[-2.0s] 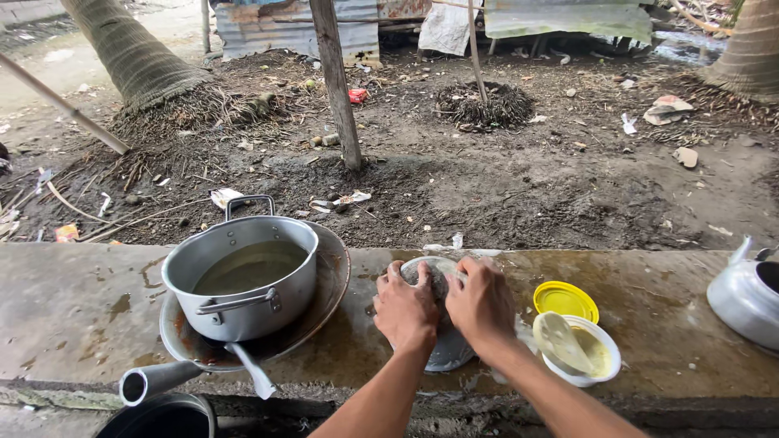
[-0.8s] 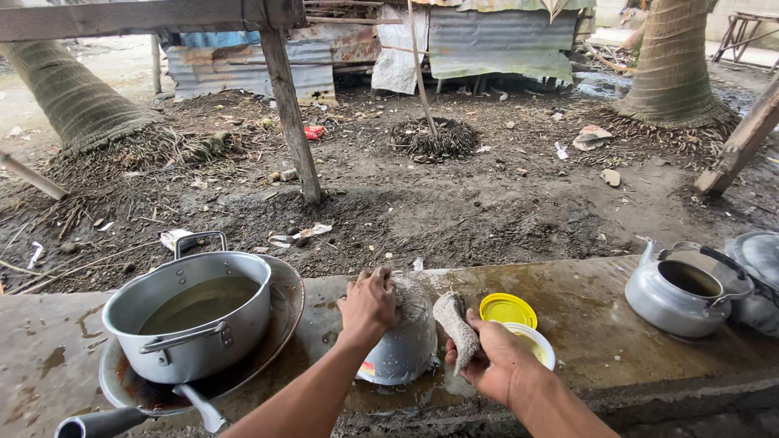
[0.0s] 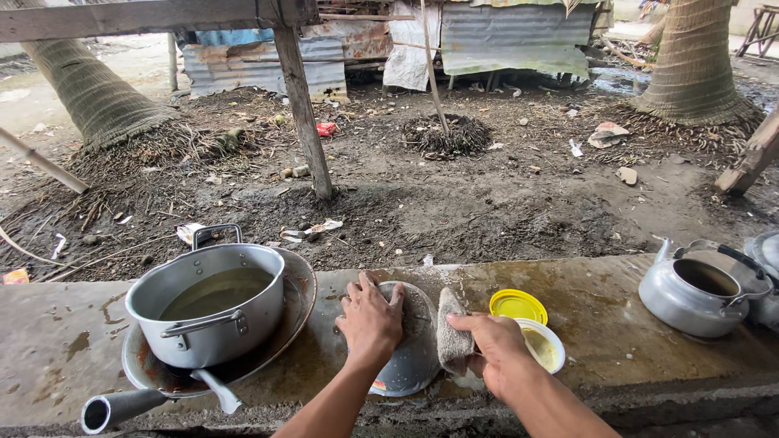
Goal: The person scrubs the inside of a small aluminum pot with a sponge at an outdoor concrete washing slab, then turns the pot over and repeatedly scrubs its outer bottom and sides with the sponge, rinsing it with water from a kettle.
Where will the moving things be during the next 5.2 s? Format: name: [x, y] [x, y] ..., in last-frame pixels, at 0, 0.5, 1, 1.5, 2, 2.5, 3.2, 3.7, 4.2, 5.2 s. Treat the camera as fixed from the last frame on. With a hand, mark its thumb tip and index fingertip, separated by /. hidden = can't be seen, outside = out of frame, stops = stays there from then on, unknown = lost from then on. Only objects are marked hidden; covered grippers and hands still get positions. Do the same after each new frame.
gray scrubbing sponge pad: [454, 332] [419, 303] [410, 269] [412, 271] [408, 283] [414, 303] [403, 279] [407, 290] [415, 300] [415, 301]
left hand: [402, 286]/[359, 277] [391, 283]/[373, 282] [388, 275]/[377, 278] [385, 275]/[375, 281] stops
right hand: [448, 316]/[456, 312] [418, 313]/[427, 315] [408, 268]/[417, 271] [420, 273]/[425, 272] [407, 288]/[409, 279] [419, 312]/[421, 304] [407, 278]/[408, 272] [412, 291]/[414, 283] [421, 308]/[422, 304] [419, 306]/[421, 297]

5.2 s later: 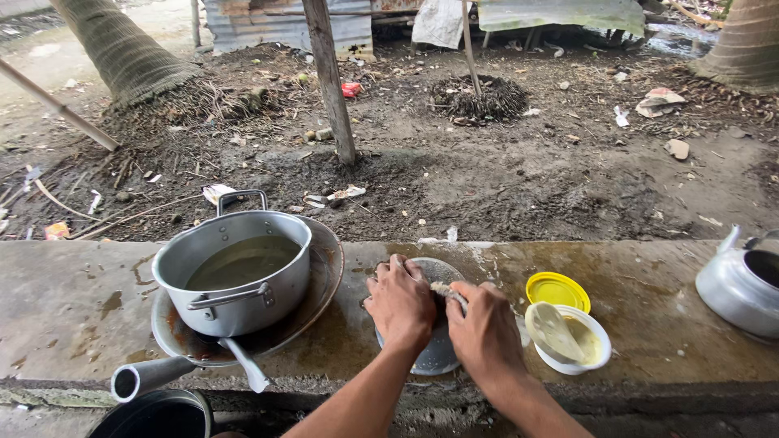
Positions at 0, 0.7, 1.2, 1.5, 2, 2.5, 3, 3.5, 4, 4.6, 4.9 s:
gray scrubbing sponge pad: [448, 293] [445, 287] [446, 295] [433, 263] [432, 261] [437, 265] [442, 275] [444, 282] [448, 295] [448, 296] [436, 260]
right hand: [452, 299]/[454, 288] [452, 290]/[455, 283] [455, 304]/[458, 291] [435, 263]/[439, 254] [435, 262]/[440, 252] [437, 262]/[441, 255] [445, 275]/[447, 268] [449, 289]/[451, 286] [454, 302]/[460, 290] [451, 303]/[455, 288] [436, 262]/[442, 252]

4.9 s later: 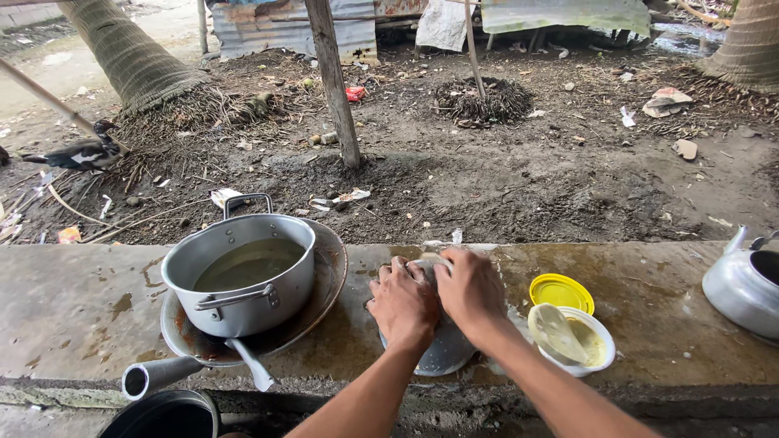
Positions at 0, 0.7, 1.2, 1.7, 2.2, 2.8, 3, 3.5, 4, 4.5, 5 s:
gray scrubbing sponge pad: [438, 262] [453, 290] [445, 274] [433, 260] [447, 261] [421, 257] [435, 277] [431, 267] [431, 263] [425, 263] [427, 251]
right hand: [438, 263]/[445, 254] [455, 293]/[458, 285] [446, 279]/[447, 276] [436, 264]/[444, 252] [451, 265]/[457, 251] [442, 269]/[438, 262] [445, 285]/[445, 283] [449, 284]/[448, 277] [442, 274]/[444, 274] [445, 275]/[443, 270] [435, 259]/[439, 257]

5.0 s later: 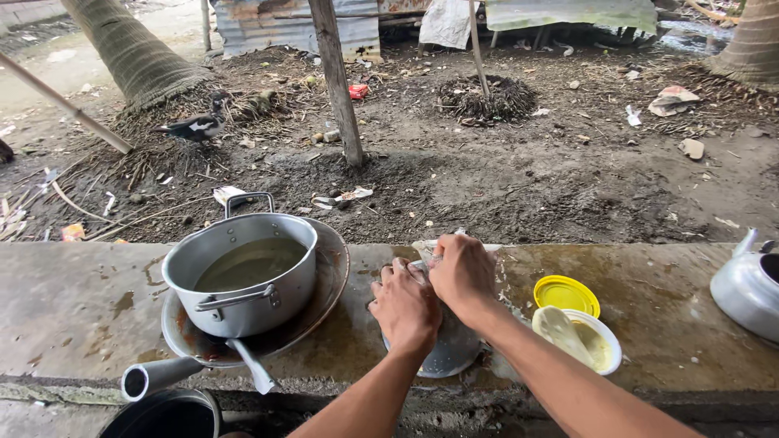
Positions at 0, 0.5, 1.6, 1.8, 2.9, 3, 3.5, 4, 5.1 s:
gray scrubbing sponge pad: [430, 253] [427, 254] [431, 252] [443, 279] [446, 278] [448, 292] [449, 281] [446, 258] [441, 254]
right hand: [438, 261]/[442, 259] [434, 261]/[439, 258] [435, 259]/[443, 258] [452, 290]/[460, 292] [455, 287]/[462, 286] [464, 304]/[470, 301] [457, 293]/[465, 292] [446, 270]/[457, 267] [443, 267]/[450, 270]

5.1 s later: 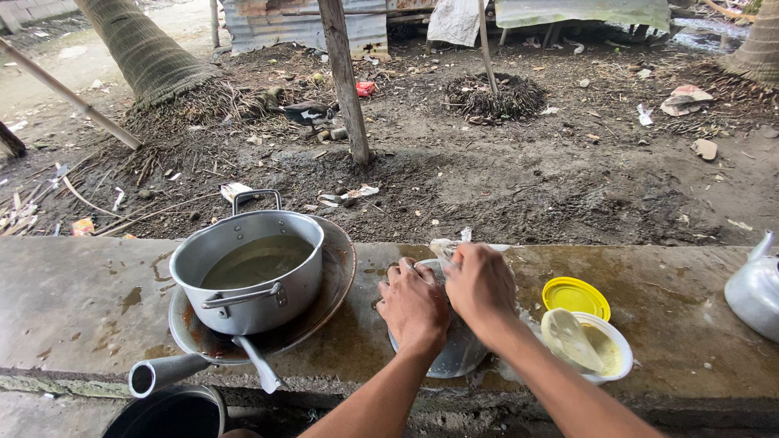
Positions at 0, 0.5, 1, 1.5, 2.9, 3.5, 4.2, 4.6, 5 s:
gray scrubbing sponge pad: [447, 253] [428, 256] [429, 253] [441, 255] [453, 263] [453, 270] [457, 295] [447, 257] [456, 265]
right hand: [449, 266]/[455, 270] [444, 266]/[444, 262] [441, 259]/[446, 256] [448, 269]/[455, 265] [451, 276]/[465, 284] [453, 281]/[466, 289] [462, 308]/[472, 314] [447, 267]/[460, 274] [452, 272]/[464, 284]

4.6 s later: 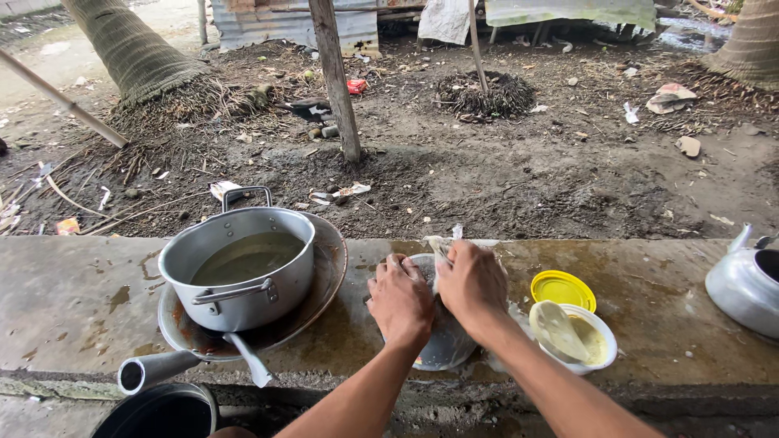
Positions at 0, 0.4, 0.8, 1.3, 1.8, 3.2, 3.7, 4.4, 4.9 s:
gray scrubbing sponge pad: [439, 253] [448, 261] [456, 293] [451, 277] [443, 254] [444, 287] [440, 273] [447, 279] [445, 265]
right hand: [439, 263]/[453, 270] [444, 268]/[456, 279] [458, 297]/[473, 304] [448, 283]/[462, 292] [441, 258]/[453, 266] [448, 300]/[460, 302] [438, 281]/[451, 287] [451, 290]/[461, 298] [443, 273]/[455, 285]

